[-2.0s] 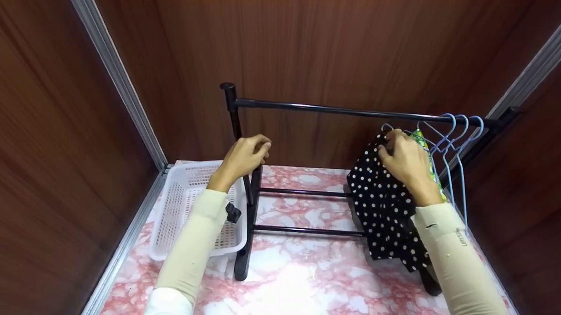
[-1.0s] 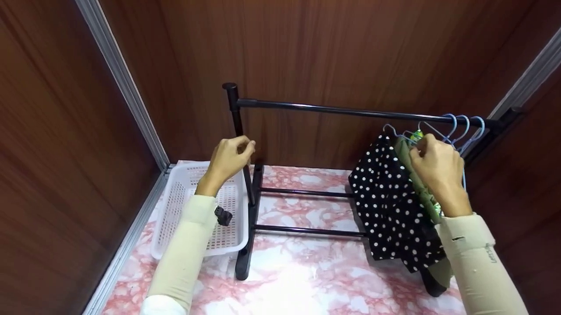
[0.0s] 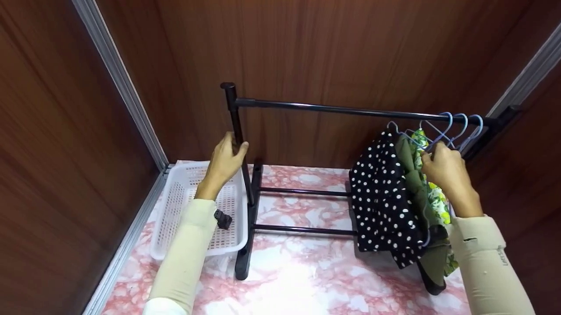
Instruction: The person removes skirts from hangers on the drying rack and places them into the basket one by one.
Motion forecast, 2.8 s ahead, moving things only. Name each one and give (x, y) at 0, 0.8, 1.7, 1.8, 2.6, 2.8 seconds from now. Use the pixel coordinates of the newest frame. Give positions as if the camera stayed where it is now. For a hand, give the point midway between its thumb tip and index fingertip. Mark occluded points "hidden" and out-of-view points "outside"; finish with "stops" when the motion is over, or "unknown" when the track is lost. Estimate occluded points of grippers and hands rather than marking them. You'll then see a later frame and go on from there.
black polka-dot skirt: (386, 201) (380, 200) (378, 201) (377, 201) (373, 199) (370, 199)
light blue wire hanger: (430, 147) (424, 147) (419, 148) (418, 147) (410, 145) (408, 143)
right hand: (431, 152) (416, 152) (415, 151) (414, 150) (407, 147) (404, 145)

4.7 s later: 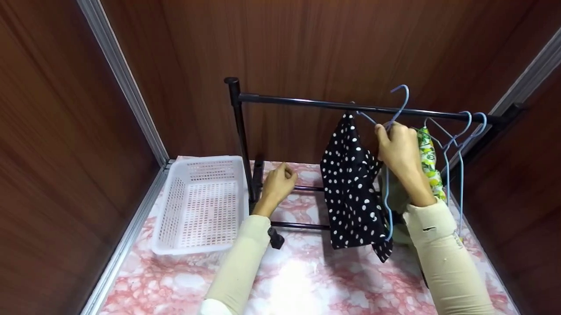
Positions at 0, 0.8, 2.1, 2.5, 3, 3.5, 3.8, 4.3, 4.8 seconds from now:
black polka-dot skirt: (352, 186) (342, 182) (336, 180) (333, 180) (328, 178) (322, 176) stops
left hand: (299, 171) (318, 185) (317, 188) (309, 186) (295, 178) (285, 169) (282, 165) (277, 157) (274, 153)
right hand: (382, 129) (373, 123) (371, 121) (371, 123) (375, 123) (377, 125) (379, 126) (382, 128) (386, 131)

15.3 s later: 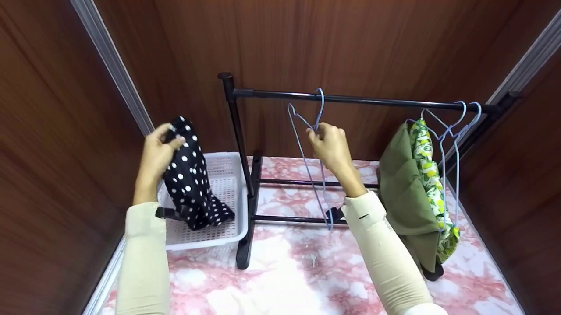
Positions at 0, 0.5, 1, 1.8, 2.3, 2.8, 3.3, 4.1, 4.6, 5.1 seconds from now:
black polka-dot skirt: (189, 179) (205, 195) (219, 194) (220, 198) (223, 201) (213, 198) stops
left hand: (187, 130) (211, 154) (218, 165) (215, 187) (217, 175) (227, 152) (241, 136) (252, 139) stops
right hand: (314, 131) (309, 136) (312, 139) (313, 136) (323, 133) (340, 131) (360, 130) (397, 126) (419, 129) (444, 134)

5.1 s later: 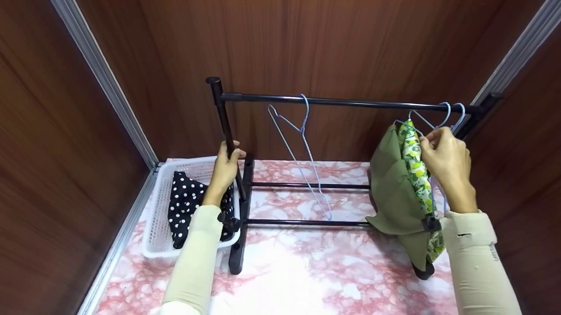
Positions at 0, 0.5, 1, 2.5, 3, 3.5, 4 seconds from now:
olive green skirt: (395, 192) (395, 192) (387, 191) (384, 191) (382, 192) (373, 189) (365, 188)
light blue wire hanger: (435, 130) (429, 137) (424, 139) (420, 137) (414, 137) (405, 133) (396, 131)
right hand: (430, 135) (428, 140) (421, 144) (417, 140) (414, 138) (403, 135) (396, 133)

